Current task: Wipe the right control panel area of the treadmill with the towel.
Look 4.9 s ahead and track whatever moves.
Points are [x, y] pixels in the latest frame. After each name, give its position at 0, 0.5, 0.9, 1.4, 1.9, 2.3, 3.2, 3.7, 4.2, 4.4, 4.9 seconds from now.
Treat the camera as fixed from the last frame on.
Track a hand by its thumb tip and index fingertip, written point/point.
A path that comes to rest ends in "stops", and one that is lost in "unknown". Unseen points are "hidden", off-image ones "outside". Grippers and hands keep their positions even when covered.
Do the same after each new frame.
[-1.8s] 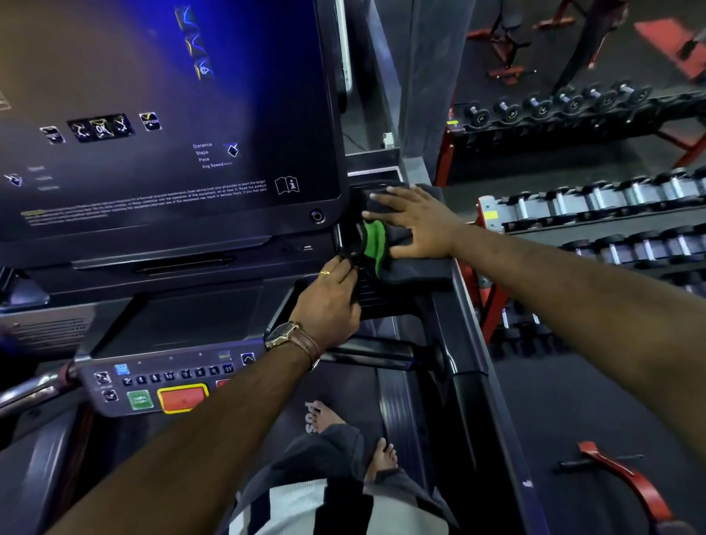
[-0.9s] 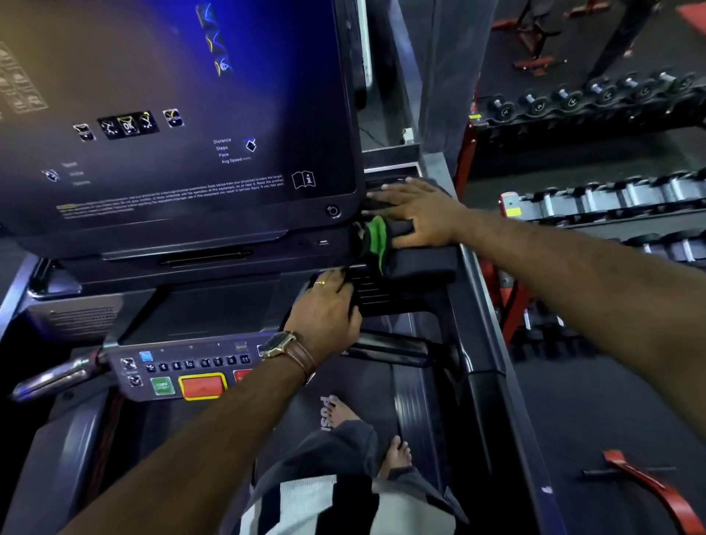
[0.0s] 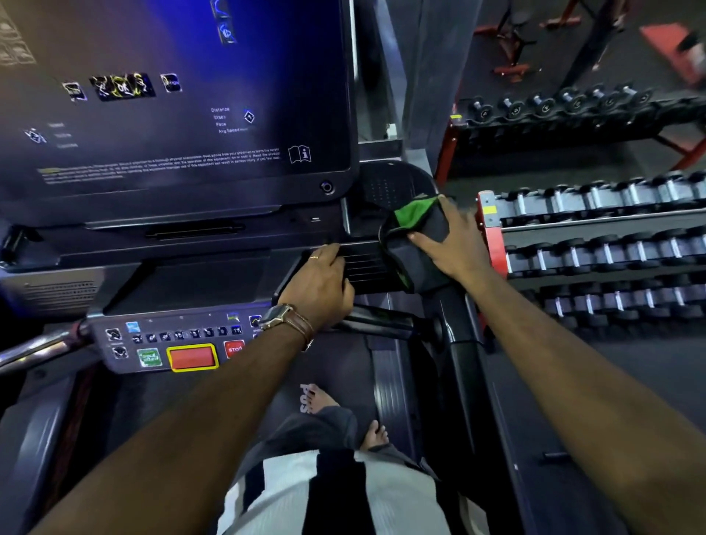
dark grey and green towel: [419, 243] [431, 306] [395, 341] [396, 326] [389, 336] [382, 330] [331, 309] [325, 320] [347, 318] [359, 328] [356, 324]
left hand: [345, 281]/[339, 271] [344, 284]/[337, 278] [334, 292]/[329, 294] [305, 307]/[299, 316] [300, 309]/[298, 315] [305, 310]/[295, 285] [282, 292]/[295, 269] [280, 291]/[295, 268] [294, 300]/[303, 288] [294, 300]/[304, 291] [293, 298]/[304, 285]
right hand: [409, 234]/[440, 198] [430, 299]/[430, 260] [378, 360]/[385, 295] [400, 348]/[393, 318] [387, 351]/[385, 320] [374, 349]/[376, 313] [317, 334]/[320, 298] [314, 324]/[302, 292] [336, 340]/[337, 291] [357, 343]/[347, 296] [349, 343]/[341, 292]

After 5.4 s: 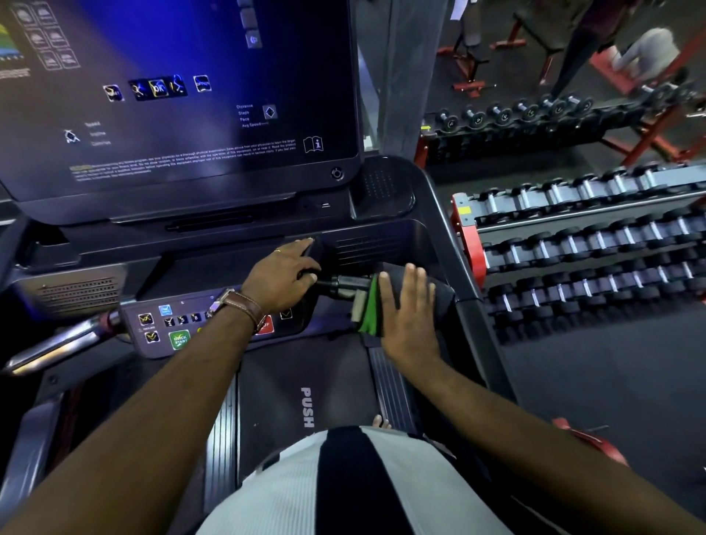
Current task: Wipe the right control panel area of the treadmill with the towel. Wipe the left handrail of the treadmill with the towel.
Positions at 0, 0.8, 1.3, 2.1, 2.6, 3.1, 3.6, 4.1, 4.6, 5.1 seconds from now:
dark grey and green towel: [399, 300] [390, 299] [389, 306] [125, 322] [85, 349] [91, 345] [82, 343] [83, 339] [76, 342] [43, 364]
left hand: [313, 274]/[320, 267] [307, 274]/[315, 263] [306, 274]/[310, 256] [56, 401]/[35, 378] outside outside outside outside outside outside
right hand: [400, 321]/[393, 278] [390, 319]/[380, 271] [392, 306]/[371, 279] [144, 328]/[87, 300] [77, 360]/[41, 327] [84, 354]/[49, 317] [89, 352]/[36, 333] [86, 356]/[52, 327] [69, 356]/[46, 326] [31, 378]/outside

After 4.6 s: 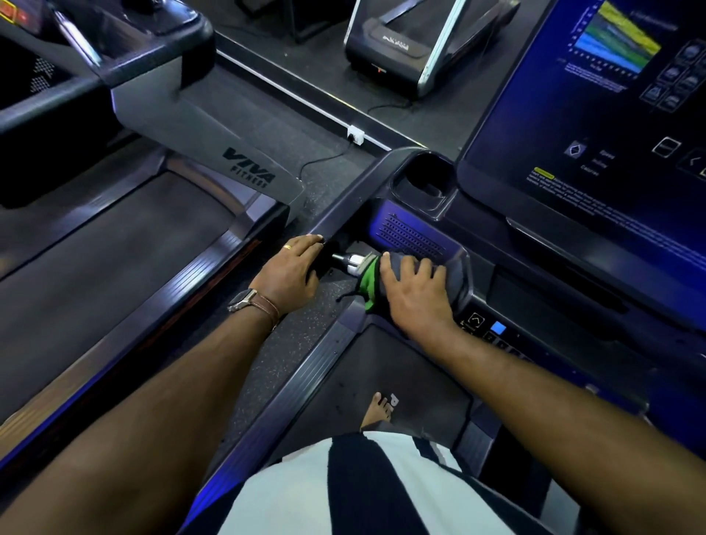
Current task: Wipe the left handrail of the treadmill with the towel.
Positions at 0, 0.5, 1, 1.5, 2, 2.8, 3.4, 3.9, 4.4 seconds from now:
dark grey and green towel: [403, 283] [367, 277] [365, 272] [385, 278] [393, 289] [360, 275] [377, 285] [374, 274] [225, 351]
left hand: [311, 275]/[318, 244] [314, 276]/[319, 246] [311, 276]/[317, 246] [307, 271]/[318, 244] [307, 270]/[318, 245] [307, 271]/[319, 246] [307, 269]/[318, 245] [298, 279]/[301, 255] [63, 484]/outside
right hand: [391, 289]/[394, 256] [355, 280]/[352, 242] [355, 283]/[346, 243] [366, 267]/[376, 267] [385, 289]/[392, 257] [346, 272]/[352, 252] [375, 275]/[359, 250] [377, 277]/[352, 249] [228, 358]/[178, 336]

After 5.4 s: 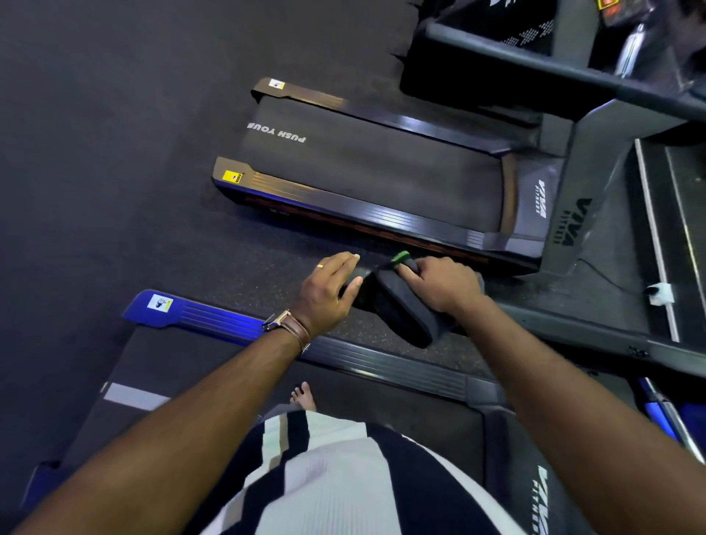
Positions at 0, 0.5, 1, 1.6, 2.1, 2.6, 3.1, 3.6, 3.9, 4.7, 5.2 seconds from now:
dark grey and green towel: [410, 298] [393, 273] [395, 288] [399, 276] [379, 287] [378, 290] [373, 298] [387, 289] [375, 290] [368, 289] [389, 286]
left hand: [355, 276]/[352, 257] [345, 274]/[348, 251] [347, 278]/[347, 261] [343, 276]/[344, 256] [315, 246]/[351, 258] [302, 250]/[348, 260] [288, 256]/[330, 268] [297, 264]/[344, 276] [302, 263]/[352, 279] [303, 260]/[351, 272] [323, 258]/[350, 286]
right hand: [395, 265]/[412, 278] [381, 282]/[387, 293] [376, 269]/[375, 266] [368, 274]/[372, 284] [363, 304]/[349, 274] [360, 314]/[342, 282] [341, 305]/[346, 277] [360, 264]/[379, 266] [341, 258]/[376, 272] [332, 267]/[368, 262] [364, 306]/[349, 276]

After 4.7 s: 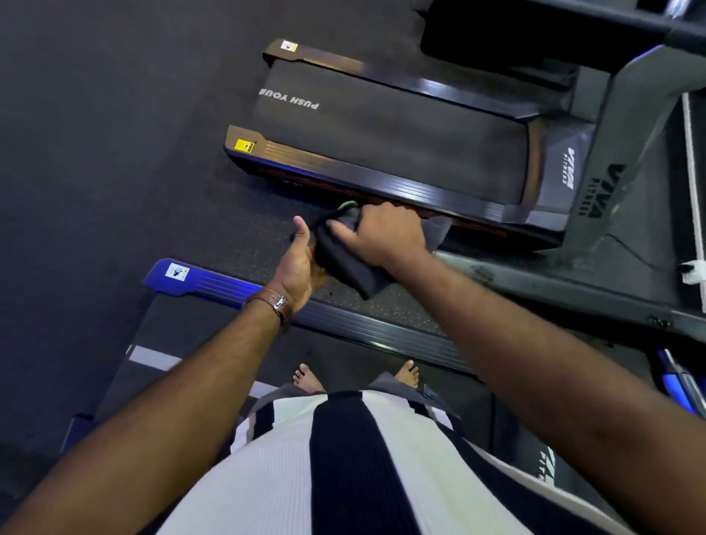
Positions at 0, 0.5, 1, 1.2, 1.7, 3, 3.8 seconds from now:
dark grey and green towel: [370, 252] [391, 248] [401, 271] [420, 286] [389, 268] [408, 240] [447, 268]
left hand: [301, 220]/[353, 234] [322, 217]/[352, 248] [351, 237]/[355, 227] [352, 237]/[354, 232] [354, 236]/[355, 230] [350, 237]/[354, 229] [353, 236]/[359, 225]
right hand: [331, 227]/[370, 224] [364, 269]/[349, 236] [370, 282]/[371, 248] [393, 298]/[401, 260] [411, 281]/[397, 261] [425, 243]/[460, 291] [441, 240]/[453, 245]

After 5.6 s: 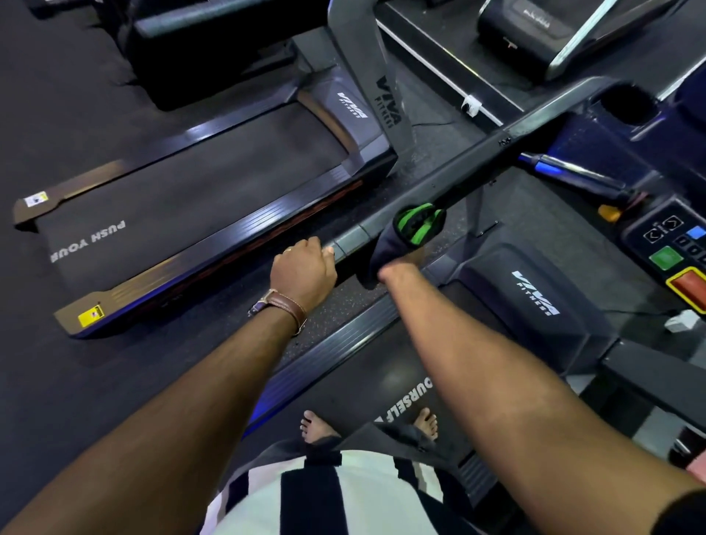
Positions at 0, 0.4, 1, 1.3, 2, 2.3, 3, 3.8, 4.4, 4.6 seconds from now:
dark grey and green towel: [404, 236] [392, 217] [393, 218] [388, 208] [388, 203] [397, 189] [423, 194] [411, 202] [444, 178] [457, 172]
left hand: [329, 245]/[318, 255] [353, 230]/[340, 236] [346, 231]/[342, 240] [350, 233]/[344, 244] [354, 226]/[343, 238] [370, 213]/[360, 230] [389, 204]/[374, 220] [390, 203]/[372, 221] [394, 199]/[381, 207] [404, 193]/[387, 207]
right hand: [375, 269]/[357, 259] [411, 196]/[410, 205] [371, 206]/[377, 196] [377, 190]/[390, 192] [358, 193]/[370, 190] [390, 178]/[398, 175] [441, 188]/[453, 204] [433, 187]/[417, 200] [420, 159]/[424, 159] [427, 159]/[434, 166]

